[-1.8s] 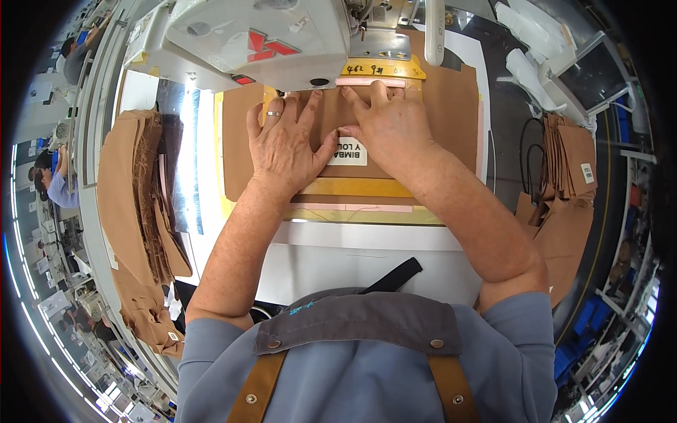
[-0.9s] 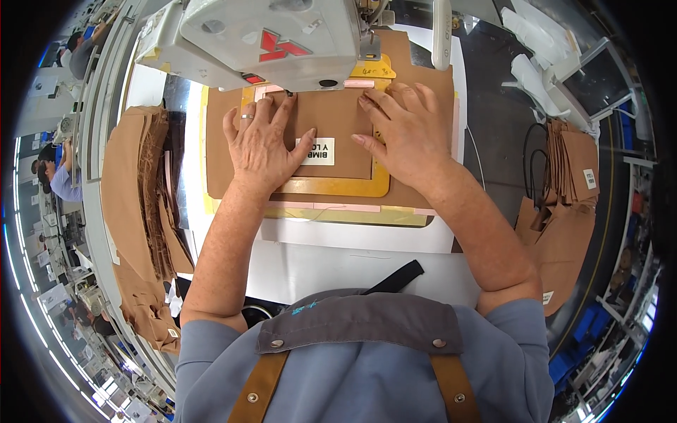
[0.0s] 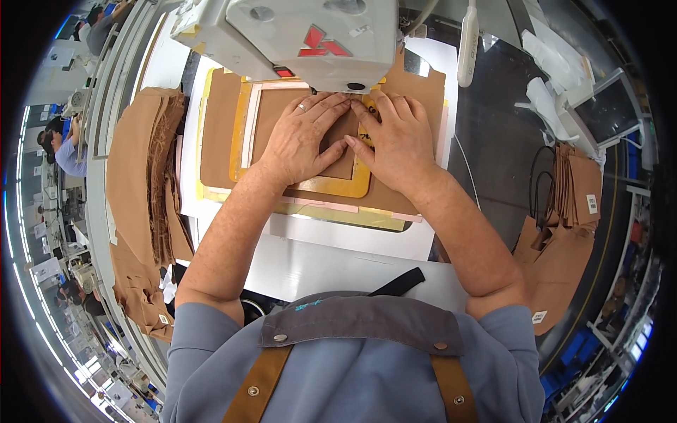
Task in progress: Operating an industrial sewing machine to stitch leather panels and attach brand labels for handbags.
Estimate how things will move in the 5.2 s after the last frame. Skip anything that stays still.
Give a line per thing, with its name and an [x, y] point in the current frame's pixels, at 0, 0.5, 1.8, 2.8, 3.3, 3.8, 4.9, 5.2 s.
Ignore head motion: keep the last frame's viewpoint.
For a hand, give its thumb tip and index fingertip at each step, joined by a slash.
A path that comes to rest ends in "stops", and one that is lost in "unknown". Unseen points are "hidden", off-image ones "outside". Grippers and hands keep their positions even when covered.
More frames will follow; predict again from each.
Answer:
brown panel with labeled pocket: [319, 137] [314, 134] [315, 139] [315, 139] [315, 137] [317, 139] [320, 115] [320, 106]
left hand: [341, 141]/[343, 102] [346, 141]/[356, 102] [352, 128]/[358, 94] [348, 137]/[357, 106] [348, 137]/[357, 105] [347, 137]/[355, 107] [348, 115]/[352, 105] [346, 119]/[355, 103]
right hand: [351, 142]/[359, 107] [359, 186]/[356, 160] [362, 198]/[355, 178] [356, 198]/[352, 170] [356, 198]/[351, 170] [354, 198]/[352, 172] [358, 172]/[354, 146] [361, 158]/[358, 134]

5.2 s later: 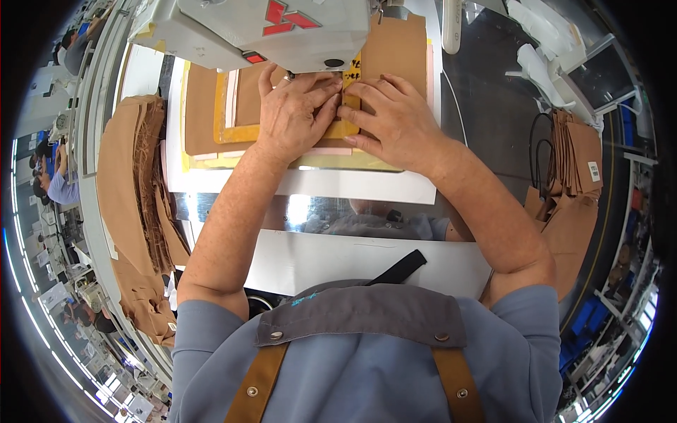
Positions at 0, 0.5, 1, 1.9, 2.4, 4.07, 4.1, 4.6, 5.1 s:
brown panel with labeled pocket: [303, 90] [303, 76] [307, 68] [310, 68] [326, 58] [524, 212] [535, 224] [555, 246] [555, 246]
left hand: [331, 101]/[338, 83] [329, 121]/[336, 92] [322, 105]/[329, 79] [309, 115]/[308, 81] [244, 137]/[229, 115] [410, 258]/[418, 260] [422, 270]/[431, 270] [399, 232]/[417, 223] [329, 165]/[311, 130]
right hand: [351, 140]/[344, 115] [353, 119]/[346, 95] [357, 97]/[359, 72] [355, 95]/[355, 68] [402, 83]/[418, 50] [591, 221]/[597, 208] [597, 240]/[604, 227] [582, 280]/[587, 275] [532, 85]/[534, 75]

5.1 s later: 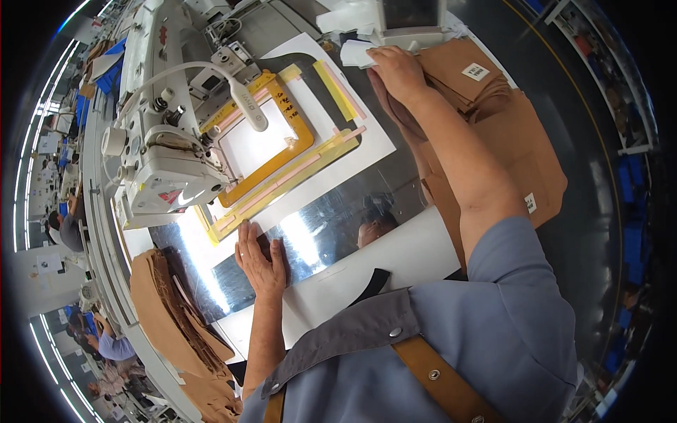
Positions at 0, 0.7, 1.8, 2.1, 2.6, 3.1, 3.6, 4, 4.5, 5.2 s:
left hand: [274, 240]/[251, 224] [277, 241]/[254, 226] [316, 216]/[284, 185] [328, 213]/[286, 180] [299, 208]/[258, 183] [294, 207]/[252, 185] [303, 200]/[260, 179] [289, 198]/[249, 181] [153, 277]/[153, 280] [149, 301]/[151, 302]
right hand: [374, 66]/[369, 57] [372, 60]/[370, 59] [326, 185]/[319, 151] [309, 199]/[301, 160] [300, 200]/[296, 159] [296, 197]/[292, 155] [315, 179]/[302, 143] [313, 167]/[314, 131] [342, 160]/[345, 122] [345, 179]/[335, 153]

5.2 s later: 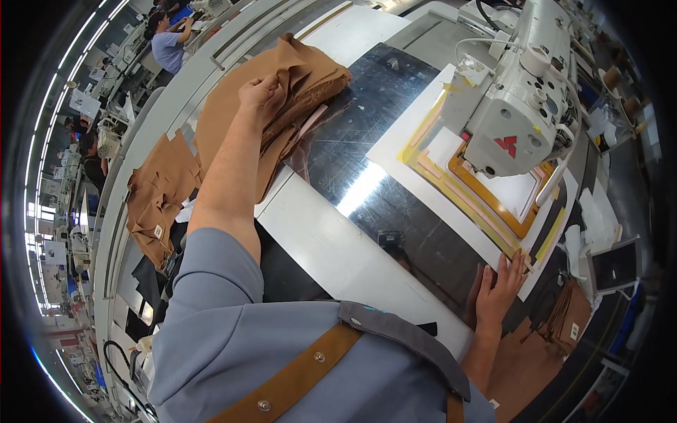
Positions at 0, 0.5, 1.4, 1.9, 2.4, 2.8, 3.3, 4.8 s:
plain brown panel: [259, 100] [409, 223] [420, 247] [441, 267] [444, 265] [444, 258] [457, 220] [509, 196]
left hand: [275, 77]/[274, 80] [419, 298]/[427, 285] [382, 198]/[371, 191] [424, 199]/[417, 179] [426, 195]/[416, 185] [426, 166]/[418, 167] [424, 120]/[425, 108] [419, 194]/[416, 148]
right hand: [490, 269]/[507, 254] [497, 259]/[461, 241] [473, 265]/[483, 260] [509, 253]/[521, 246] [515, 248]/[517, 249] [518, 239]/[520, 238] [535, 201]/[537, 202] [511, 275]/[531, 261]

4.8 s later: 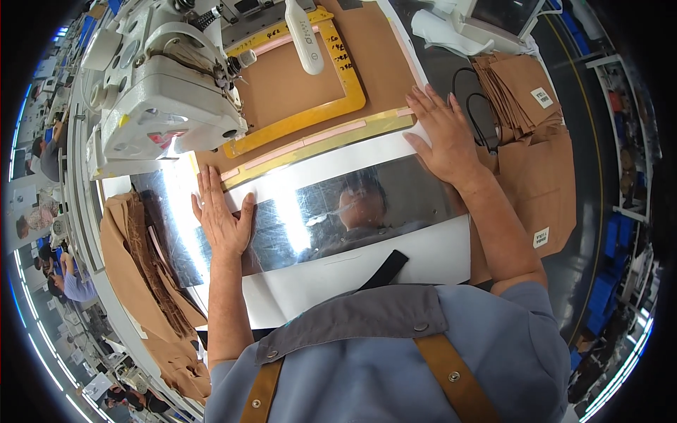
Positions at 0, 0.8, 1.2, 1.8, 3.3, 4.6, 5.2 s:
right hand: [406, 134]/[410, 98] [419, 132]/[415, 103] [421, 126]/[418, 97] unknown

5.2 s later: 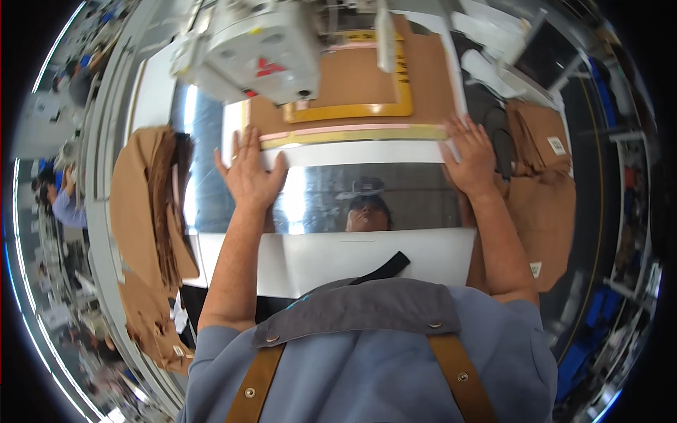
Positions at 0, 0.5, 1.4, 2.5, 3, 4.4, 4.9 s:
small brown pocket piece with brand label: [543, 133] [543, 133] [543, 133] [400, 139] [379, 161] [359, 109] [344, 92]
left hand: [277, 156]/[253, 129] [266, 161]/[246, 134] [262, 159]/[247, 135] [365, 137]/[353, 122] [350, 145]/[344, 142] [325, 127]/[317, 118] [314, 129]/[308, 114]
right hand: [442, 143]/[447, 120] [452, 128]/[458, 109] [493, 93]/[496, 84] [364, 155]/[367, 144] [367, 141]/[367, 134] [323, 71]/[328, 69] [314, 52]/[317, 52]

